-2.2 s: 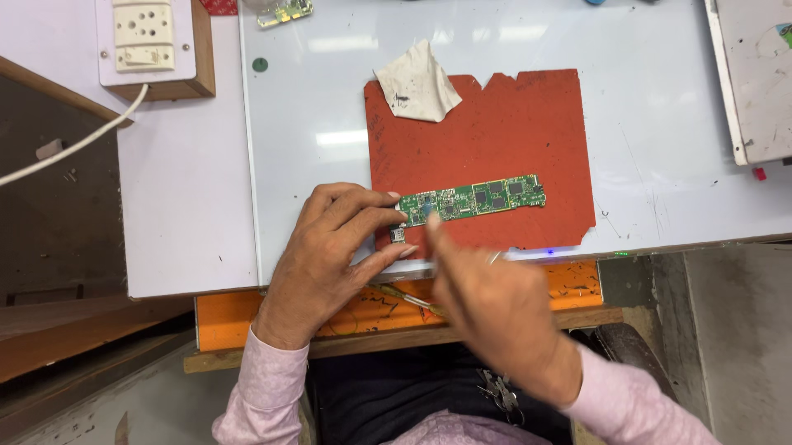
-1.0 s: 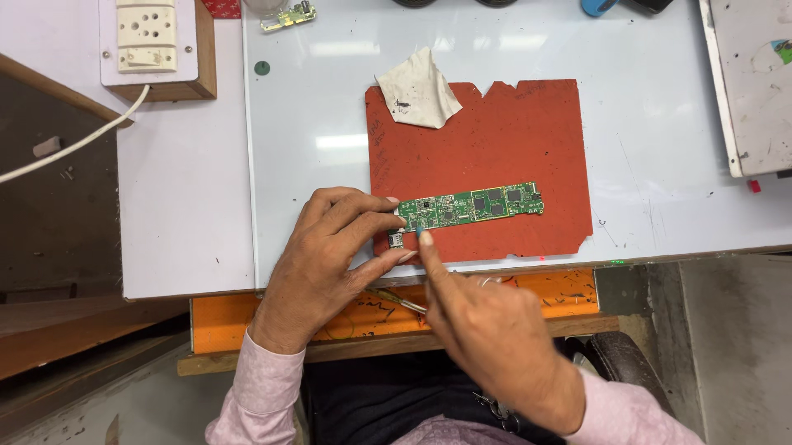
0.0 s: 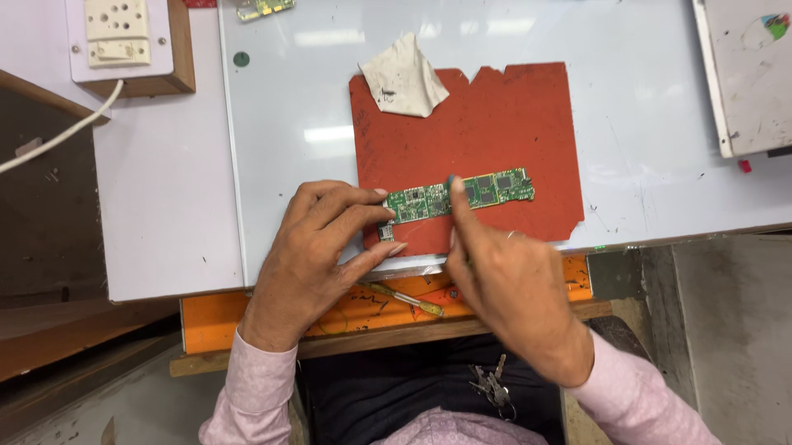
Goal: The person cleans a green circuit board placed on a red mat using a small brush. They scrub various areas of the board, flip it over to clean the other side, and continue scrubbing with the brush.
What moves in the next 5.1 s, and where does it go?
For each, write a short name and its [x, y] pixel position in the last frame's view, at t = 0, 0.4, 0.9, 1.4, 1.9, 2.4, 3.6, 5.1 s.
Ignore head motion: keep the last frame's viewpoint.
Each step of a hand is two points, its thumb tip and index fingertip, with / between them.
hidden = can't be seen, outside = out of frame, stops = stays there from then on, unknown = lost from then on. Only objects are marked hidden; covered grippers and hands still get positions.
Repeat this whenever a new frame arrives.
small blue brush: [452, 180] [429, 209] [435, 209] [438, 207] [455, 200] [460, 203] [463, 190] [477, 185]
right hand: [448, 250]/[450, 189] [442, 265]/[437, 204] [445, 264]/[442, 201] [447, 267]/[443, 202] [462, 263]/[459, 197] [462, 259]/[463, 195] [472, 250]/[466, 192] [493, 244]/[486, 189]

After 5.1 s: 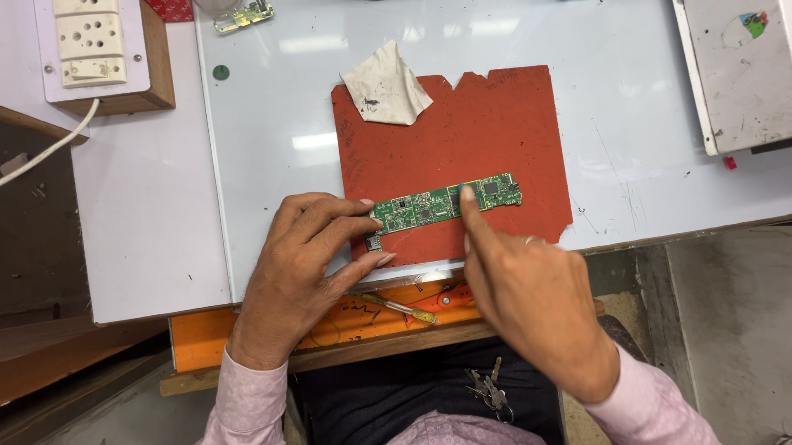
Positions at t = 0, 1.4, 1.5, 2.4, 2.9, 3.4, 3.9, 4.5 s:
small blue brush: [464, 187] [451, 198] [459, 173] [436, 210] [423, 202] [415, 210] [410, 217] [404, 221]
right hand: [483, 246]/[474, 190] [461, 248]/[457, 189] [463, 238]/[461, 181] [449, 264]/[443, 203] [441, 266]/[433, 206] [435, 272]/[426, 208] [428, 274]/[416, 211] [423, 276]/[409, 214]

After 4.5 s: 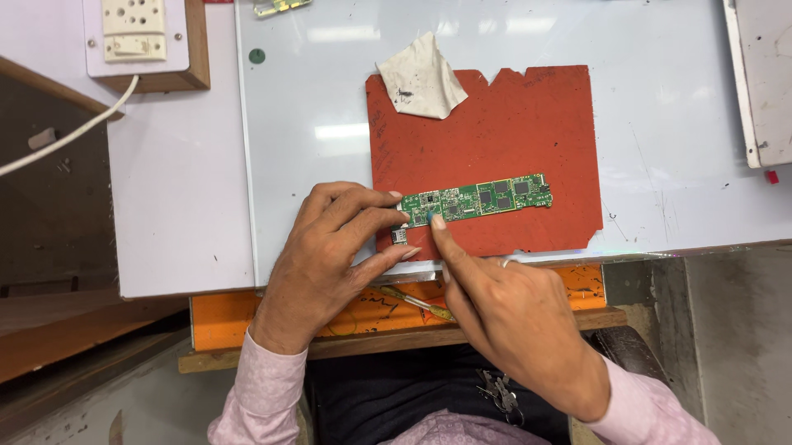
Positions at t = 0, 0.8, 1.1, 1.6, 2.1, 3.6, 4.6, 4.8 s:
small blue brush: [433, 218] [417, 217] [414, 227] [415, 225] [416, 226] [440, 216] [450, 212] [454, 204]
right hand: [448, 274]/[439, 210] [438, 276]/[425, 223] [432, 279]/[421, 223] [434, 274]/[419, 220] [436, 280]/[423, 226] [452, 270]/[439, 211] [459, 271]/[455, 211] [464, 266]/[462, 214]

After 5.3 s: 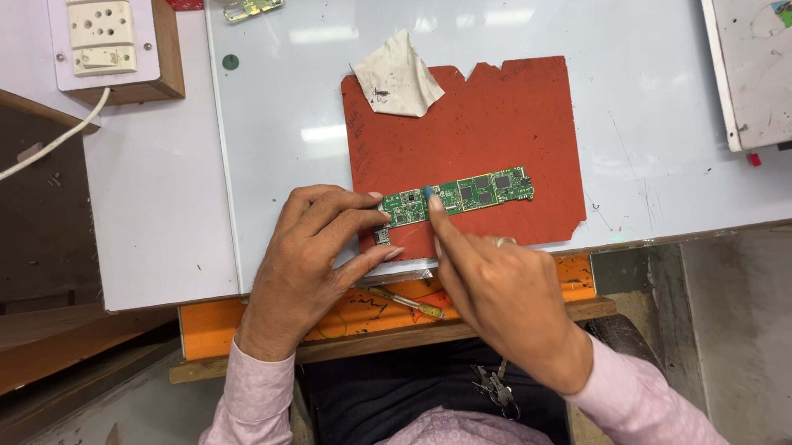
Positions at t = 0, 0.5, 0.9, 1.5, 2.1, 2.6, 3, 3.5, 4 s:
small blue brush: [428, 192] [426, 193] [435, 193] [446, 207] [457, 202] [462, 201] [462, 200] [473, 193] [470, 177]
right hand: [443, 255]/[436, 198] [437, 258]/[434, 198] [450, 266]/[445, 210] [454, 268]/[451, 211] [459, 268]/[460, 207] [466, 264]/[463, 202] [472, 266]/[466, 203] [477, 251]/[476, 197] [478, 245]/[478, 186]

